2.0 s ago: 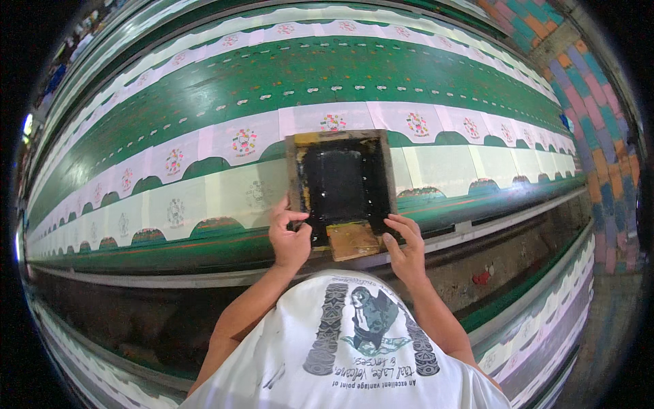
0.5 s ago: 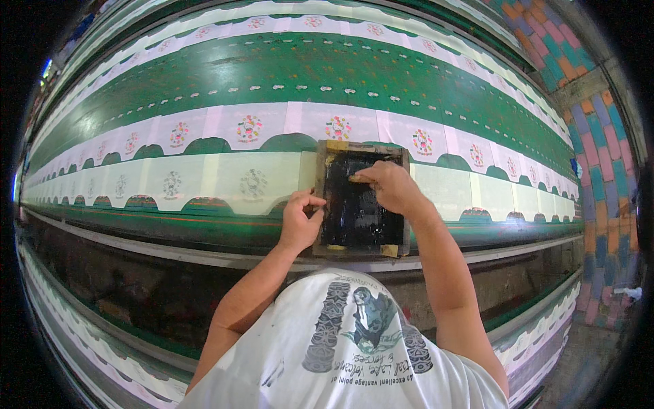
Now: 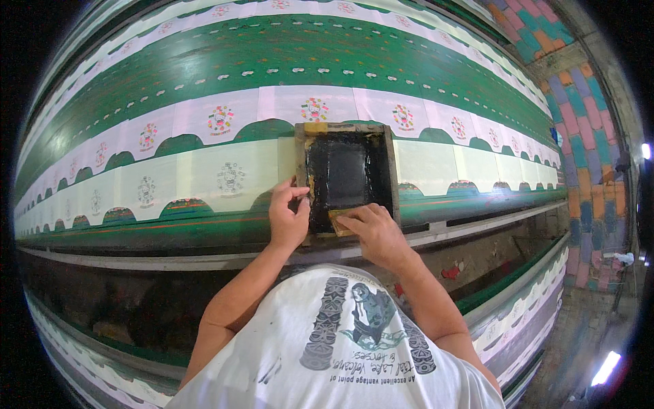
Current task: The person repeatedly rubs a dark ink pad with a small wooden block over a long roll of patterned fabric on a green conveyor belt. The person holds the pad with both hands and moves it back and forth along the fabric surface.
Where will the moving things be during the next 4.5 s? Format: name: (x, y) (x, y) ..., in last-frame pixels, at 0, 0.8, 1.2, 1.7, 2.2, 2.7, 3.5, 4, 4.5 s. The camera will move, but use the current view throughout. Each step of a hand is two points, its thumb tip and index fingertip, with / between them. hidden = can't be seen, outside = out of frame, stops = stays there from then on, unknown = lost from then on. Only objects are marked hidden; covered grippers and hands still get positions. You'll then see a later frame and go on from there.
wooden screen printing frame with black ink: (345, 181) (391, 175) (435, 176) (429, 177) (430, 178) (429, 179) (443, 176) (479, 177) (478, 176)
small wooden squeegee block: (347, 220) (396, 223) (435, 219) (438, 217) (438, 162) (435, 172) (445, 216) (480, 210) (490, 209)
left hand: (307, 201)/(305, 190) (352, 203)/(355, 195) (401, 203)/(407, 197) (398, 201)/(400, 193) (400, 202)/(403, 195) (400, 203)/(403, 197) (409, 201)/(414, 196) (455, 195)/(459, 192) (457, 197)/(460, 192)
right hand: (359, 233)/(342, 219) (422, 226)/(425, 212) (455, 225)/(458, 211) (446, 232)/(440, 215) (454, 166)/(443, 161) (450, 179)/(437, 168) (468, 217)/(470, 204) (497, 213)/(498, 203) (491, 221)/(492, 208)

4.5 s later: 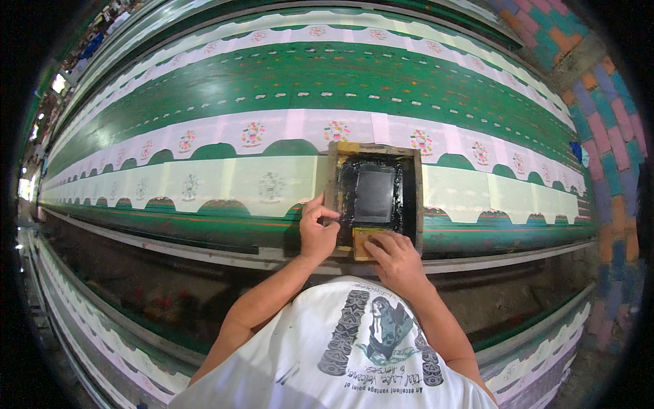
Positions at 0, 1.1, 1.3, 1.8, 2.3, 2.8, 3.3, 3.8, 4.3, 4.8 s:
wooden screen printing frame with black ink: (375, 197) (375, 201) (372, 200) (376, 199) (448, 201) (459, 202) (458, 204) (461, 207) (457, 206) (471, 203)
small wooden squeegee block: (371, 244) (372, 218) (370, 238) (379, 246) (449, 246) (469, 245) (468, 207) (465, 189) (466, 238) (473, 245)
left hand: (332, 223)/(333, 218) (332, 214)/(335, 204) (334, 215)/(334, 202) (332, 223)/(335, 213) (409, 225)/(414, 217) (425, 226)/(429, 220) (424, 220)/(426, 208) (426, 221)/(429, 207) (426, 221)/(427, 208) (433, 228)/(438, 218)
right hand: (376, 263)/(369, 243) (386, 227)/(366, 212) (381, 251)/(367, 233) (412, 247)/(418, 230) (474, 247)/(477, 234) (471, 262)/(473, 248) (479, 211)/(470, 204) (475, 196)/(463, 185) (474, 249)/(462, 234) (496, 246)/(499, 233)

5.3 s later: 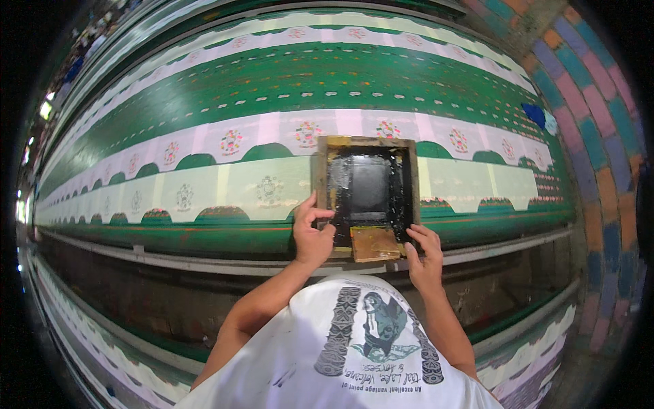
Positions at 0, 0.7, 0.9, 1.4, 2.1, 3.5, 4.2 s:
wooden screen printing frame with black ink: (367, 194) (377, 194) (377, 196) (377, 196) (374, 197) (460, 195) (462, 195)
small wooden squeegee block: (375, 243) (383, 229) (382, 187) (377, 192) (381, 241) (473, 229) (467, 170)
left hand: (327, 225)/(329, 215) (338, 221)/(339, 211) (338, 215)/(339, 208) (339, 218)/(339, 211) (337, 222)/(340, 207) (432, 221)/(436, 211) (429, 212)/(433, 203)
right hand: (407, 246)/(408, 231) (398, 236)/(384, 228) (395, 189)/(382, 184) (390, 199)/(373, 190) (398, 251)/(400, 229) (480, 240)/(471, 227) (472, 178)/(462, 169)

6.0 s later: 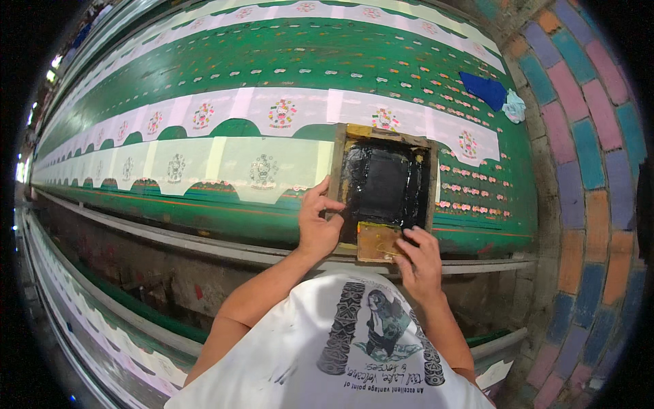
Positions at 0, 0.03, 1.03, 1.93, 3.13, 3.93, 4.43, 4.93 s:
wooden screen printing frame with black ink: (383, 188) (384, 188) (381, 189) (376, 188) (507, 203) (532, 201) (556, 206) (556, 188)
small wooden squeegee block: (379, 242) (379, 242) (387, 149) (376, 236) (500, 248) (529, 238) (554, 236) (557, 217)
left hand: (335, 215)/(338, 207) (335, 215)/(338, 207) (336, 211)/(338, 203) (330, 212)/(333, 203) (477, 226)/(482, 212) (514, 218)/(521, 207) (546, 223)/(550, 214) (549, 207)/(551, 200)
right hand: (397, 256)/(401, 240) (393, 258)/(397, 242) (403, 159)/(386, 146) (380, 259)/(375, 238) (531, 226)/(525, 210) (553, 219)/(547, 209) (570, 218)/(564, 210) (567, 192)/(562, 185)

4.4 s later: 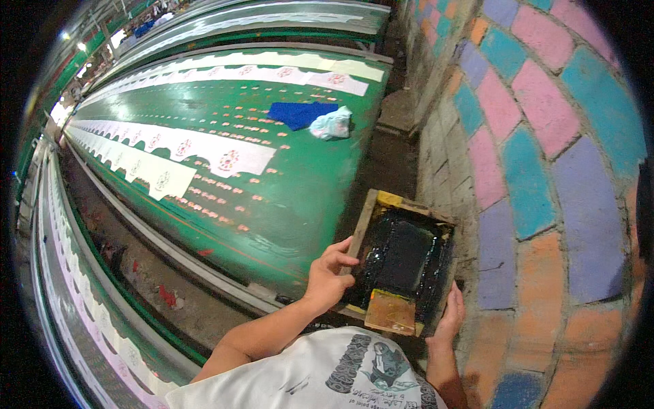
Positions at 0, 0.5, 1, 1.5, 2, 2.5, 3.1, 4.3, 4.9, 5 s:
wooden screen printing frame with black ink: (399, 262) (398, 230) (393, 133) (386, 91) (373, 60) (367, 52) (359, 46) (360, 51) (350, 73) (350, 73)
small wooden squeegee block: (391, 312) (401, 279) (408, 170) (405, 113) (397, 72) (391, 60) (383, 49) (361, 48) (354, 62) (354, 62)
left hand: (352, 279)/(355, 264) (355, 254)/(354, 241) (345, 148)/(355, 153) (361, 103)/(364, 108) (370, 72)/(369, 73) (361, 60)/(355, 63) (375, 47)/(375, 47) (388, 58)/(386, 54) (374, 72)/(372, 71) (373, 73)/(372, 72)
right hand: (453, 291)/(449, 278) (449, 244)/(445, 234) (436, 137)/(430, 132) (418, 90)/(412, 88) (391, 54)/(384, 55) (388, 44)/(378, 48) (368, 46)/(368, 43) (330, 42)/(325, 50) (331, 61)/(324, 67) (332, 60)/(325, 67)

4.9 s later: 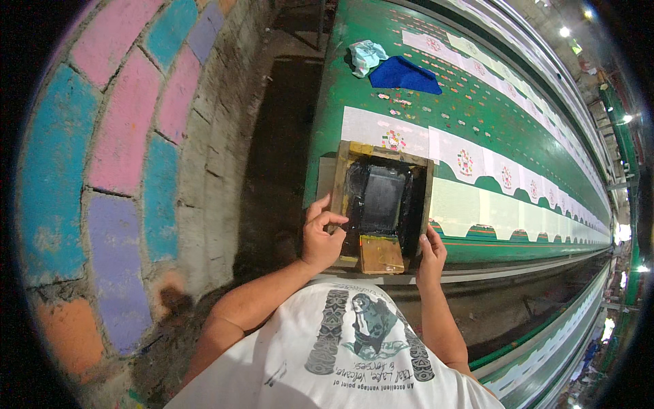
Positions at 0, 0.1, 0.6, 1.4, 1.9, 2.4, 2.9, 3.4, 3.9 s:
wooden screen printing frame with black ink: (380, 207) (379, 207) (376, 208) (371, 210) (371, 210) (374, 207) (381, 207) (447, 216) (447, 215)
small wooden squeegee block: (381, 255) (381, 255) (375, 250) (380, 168) (374, 198) (370, 246) (375, 254) (442, 258) (454, 256)
left hand: (338, 228)/(343, 222) (338, 229)/(342, 223) (335, 229)/(337, 224) (334, 215)/(331, 196) (328, 210)/(329, 195) (329, 220)/(333, 195) (332, 228)/(338, 219) (407, 235)/(411, 233) (413, 235)/(416, 233)
right hand: (422, 235)/(425, 223) (421, 237)/(424, 225) (389, 270)/(377, 250) (390, 181)/(379, 168) (385, 208)/(368, 194) (378, 264)/(364, 244) (410, 259)/(417, 245) (465, 261)/(470, 251) (457, 268)/(455, 256)

